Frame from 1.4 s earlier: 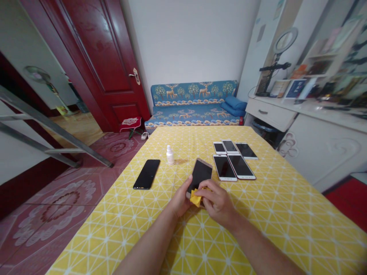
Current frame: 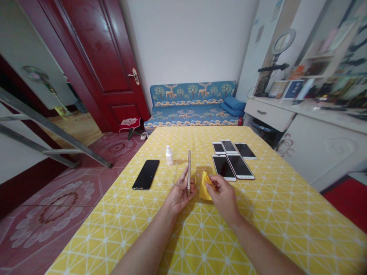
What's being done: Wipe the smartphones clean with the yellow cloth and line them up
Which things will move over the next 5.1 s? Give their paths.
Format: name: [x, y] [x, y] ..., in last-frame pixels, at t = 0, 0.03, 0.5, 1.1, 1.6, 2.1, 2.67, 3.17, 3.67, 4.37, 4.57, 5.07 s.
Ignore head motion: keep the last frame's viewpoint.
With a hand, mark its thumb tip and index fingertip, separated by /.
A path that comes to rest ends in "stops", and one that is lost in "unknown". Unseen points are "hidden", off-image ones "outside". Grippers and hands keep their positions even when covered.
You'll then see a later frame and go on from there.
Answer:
gold smartphone: [189, 170] [190, 170] [197, 170] [200, 185] [200, 187] [192, 174] [184, 172] [200, 169] [266, 171] [260, 167] [258, 166] [254, 165]
yellow cloth: [205, 187] [205, 187] [191, 187] [196, 177] [213, 168] [194, 187] [199, 203] [205, 201] stops
left hand: [191, 180]/[189, 168] [191, 180]/[189, 169] [195, 181]/[201, 177] [193, 179]/[200, 183] [193, 181]/[212, 184] [186, 175]/[197, 173] [179, 171]/[188, 165] [199, 181]/[196, 167] [198, 180]/[201, 178] [199, 182]/[202, 180] [198, 182]/[200, 179] [190, 178]/[194, 176]
right hand: [207, 186]/[206, 186] [208, 185]/[207, 185] [198, 196]/[188, 189] [205, 186]/[196, 176] [220, 177]/[212, 167] [205, 192]/[193, 188] [201, 192]/[197, 190] [204, 184]/[202, 175] [279, 176]/[281, 173] unknown

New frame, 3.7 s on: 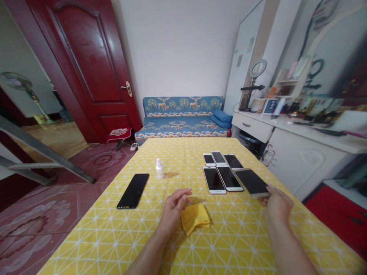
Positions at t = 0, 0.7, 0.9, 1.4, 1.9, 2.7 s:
gold smartphone: [252, 183] [247, 178] [246, 177] stops
yellow cloth: [195, 218] [195, 218] [195, 218] [195, 218] [191, 221] [199, 199]
black smartphone: [134, 190] [134, 190] [134, 190] [134, 190] [138, 187] [152, 181]
left hand: [188, 196]/[191, 193] [190, 198]/[192, 195] [189, 197]/[191, 194] [181, 194]/[184, 190] [145, 192]/[130, 185] [158, 183]/[152, 175]

